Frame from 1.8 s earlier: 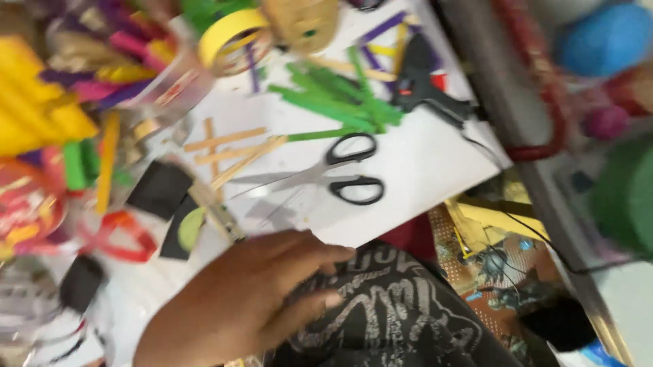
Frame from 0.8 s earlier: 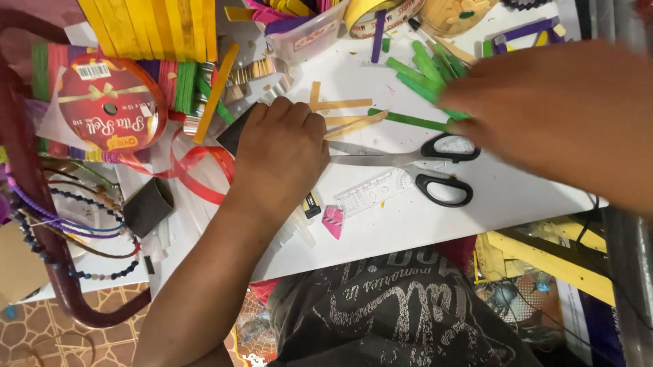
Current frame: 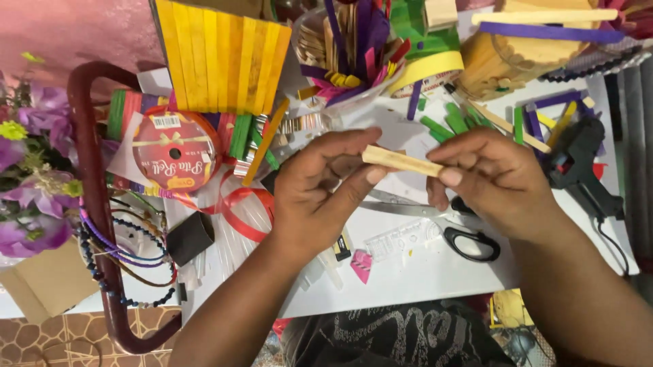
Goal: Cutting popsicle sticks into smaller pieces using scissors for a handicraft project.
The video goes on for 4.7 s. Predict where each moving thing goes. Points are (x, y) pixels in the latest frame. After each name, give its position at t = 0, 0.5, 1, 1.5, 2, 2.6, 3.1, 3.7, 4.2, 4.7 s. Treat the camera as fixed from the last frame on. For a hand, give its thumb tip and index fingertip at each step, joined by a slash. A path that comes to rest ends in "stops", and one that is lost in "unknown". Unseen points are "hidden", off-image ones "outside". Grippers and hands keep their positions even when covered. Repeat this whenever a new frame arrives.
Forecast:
small stack of plain popsicle sticks: (406, 163) (409, 156) (431, 153) (428, 157) (421, 162) (416, 166) (415, 174) (411, 187) (382, 201) (381, 188)
left hand: (379, 174)/(373, 141) (358, 166)/(353, 144) (371, 171)/(369, 156) (382, 182)/(375, 158) (382, 180)/(376, 158) (377, 179)/(378, 165) (388, 184)/(390, 175) (393, 200)/(397, 184) (397, 210)/(396, 194) (384, 195)/(390, 199)
right hand: (447, 178)/(431, 162) (453, 170)/(444, 153) (470, 158)/(466, 145) (481, 150)/(475, 145) (470, 156)/(461, 148) (454, 171)/(449, 156) (444, 179)/(437, 165) (432, 193)/(419, 177) (424, 204)/(408, 200) (454, 238)/(452, 206)

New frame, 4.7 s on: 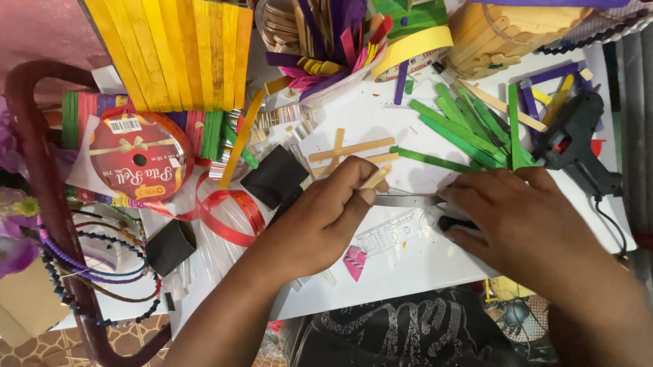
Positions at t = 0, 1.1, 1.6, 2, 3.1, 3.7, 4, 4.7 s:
black-handled scissors: (428, 201) (443, 204) (441, 211) (439, 209) (448, 199) (382, 157) (406, 149) (464, 145)
small stack of plain popsicle sticks: (367, 185) (362, 179) (379, 193) (380, 193) (378, 190) (319, 180) (315, 179) (389, 178)
left hand: (371, 192)/(377, 194) (356, 191)/(385, 189) (373, 206)/(398, 197) (373, 206)/(399, 203) (373, 204)/(398, 168) (300, 172)/(293, 159) (295, 175)/(282, 169) (374, 192)/(380, 169)
right hand: (447, 228)/(444, 195) (460, 260)/(443, 200) (458, 263)/(436, 199) (455, 260)/(435, 200) (446, 247)/(441, 198) (369, 223)/(373, 169) (372, 209)/(386, 161) (417, 186)/(438, 145)

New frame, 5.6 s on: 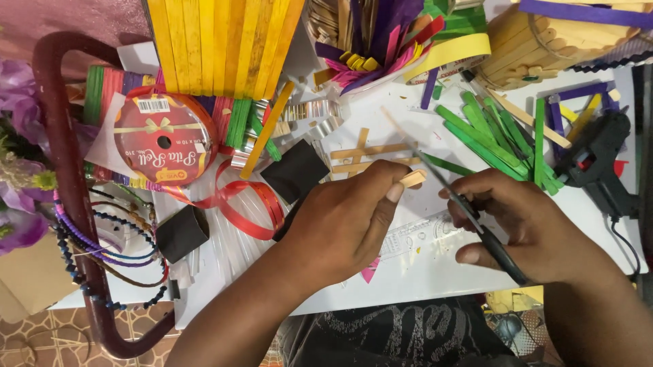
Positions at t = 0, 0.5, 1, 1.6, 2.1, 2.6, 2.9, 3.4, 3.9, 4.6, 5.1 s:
black-handled scissors: (456, 198) (507, 169) (501, 170) (458, 209) (454, 212) (452, 210) (472, 208) (489, 165) (479, 167) (473, 174) (473, 174)
small stack of plain popsicle sticks: (408, 180) (432, 200) (433, 205) (413, 186) (412, 186) (415, 187) (390, 169) (366, 152) (372, 154) (376, 169) (367, 163)
left hand: (396, 195)/(404, 176) (417, 215)/(422, 198) (414, 222)/(424, 204) (401, 198)/(409, 185) (401, 197)/(407, 183) (403, 199)/(411, 182) (378, 187)/(391, 168) (361, 160)/(374, 150) (370, 164)/(371, 143) (375, 181)/(362, 167) (359, 177)/(350, 172)
right hand: (460, 255)/(453, 197) (444, 214)/(457, 169) (443, 212)/(458, 170) (458, 264)/(451, 205) (458, 265)/(451, 210) (454, 265)/(451, 213) (470, 268)/(476, 216) (494, 203)/(517, 167) (486, 206)/(505, 179) (408, 169)/(400, 147) (423, 173)/(403, 164)

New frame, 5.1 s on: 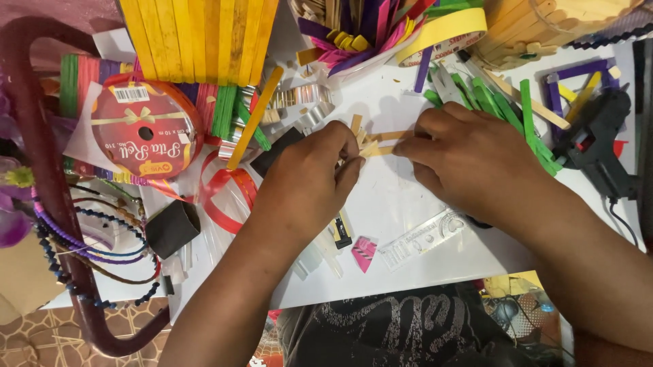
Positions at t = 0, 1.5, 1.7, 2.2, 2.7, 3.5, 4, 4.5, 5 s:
small stack of plain popsicle sticks: (363, 151) (349, 146) (350, 147) (357, 144) (373, 172) stops
clear plastic tub of colored sticks: (362, 26) (362, 26) (362, 26) (362, 26) (362, 26) (383, 64) (361, 68) (360, 69) (355, 67)
left hand: (355, 165)/(345, 161) (341, 161)/(338, 151) (342, 160)/(339, 150) (346, 163)/(345, 156) (359, 144)/(310, 101) (362, 134)/(363, 112) (358, 136)/(369, 123) (356, 136)/(365, 122) (362, 137)/(370, 124)
right hand: (421, 159)/(400, 151) (407, 154)/(374, 139) (408, 156)/(373, 138) (409, 142)/(377, 116) (409, 33)/(378, 7) (436, 120)/(419, 102) (437, 51)/(399, 57) (429, 36)/(394, 52) (408, 41)/(410, 90)

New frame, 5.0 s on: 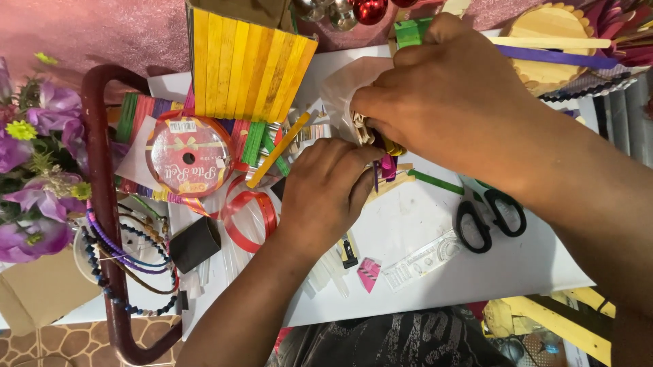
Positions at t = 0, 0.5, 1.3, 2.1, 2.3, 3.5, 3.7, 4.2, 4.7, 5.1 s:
clear plastic tub of colored sticks: (367, 110) (367, 110) (368, 108) (378, 106) (379, 106) (377, 93) (375, 92) (373, 84) (364, 76) (365, 89)
few long plain popsicle sticks: hidden hidden hidden hidden hidden (367, 64) (386, 67) (425, 74) (454, 78) (439, 198)
left hand: (372, 166)/(379, 155) (372, 165)/(378, 154) (368, 164)/(375, 150) (359, 159)/(371, 138) (358, 161)/(370, 136) (361, 145)/(360, 121) (361, 145)/(359, 121) (360, 143)/(356, 115) (362, 157)/(340, 117) (402, 216)/(391, 197)
right hand: (410, 92)/(412, 129) (392, 87)/(409, 122) (383, 96)/(387, 108) (414, 74)/(407, 97) (417, 77)/(410, 99) (387, 66)/(392, 66) (379, 72)/(401, 87) unknown

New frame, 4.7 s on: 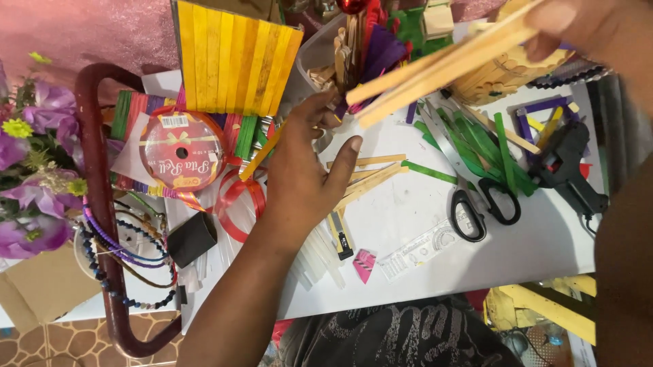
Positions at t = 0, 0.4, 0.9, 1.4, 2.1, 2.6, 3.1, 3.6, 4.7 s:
clear plastic tub of colored sticks: (352, 61) (353, 75) stops
few long plain popsicle sticks: (444, 63) (430, 182) (427, 151) (423, 149) (371, 151) (367, 147) (370, 148) (371, 148) (360, 129)
left hand: (352, 142)/(329, 102) (393, 199)/(382, 181) (382, 179)/(385, 155) (382, 182)/(374, 143) (357, 166)/(356, 163) (351, 162)/(352, 161) (353, 163)/(352, 164) (353, 164)/(352, 164) (350, 155)/(357, 157)
right hand: (535, 31)/(521, 23) (472, 164)/(461, 148) (480, 131)/(481, 117) (476, 131)/(477, 117) (410, 167)/(392, 160) (386, 167)/(388, 163) (379, 172)/(382, 161) (391, 162)/(392, 154) (372, 175)/(374, 172)

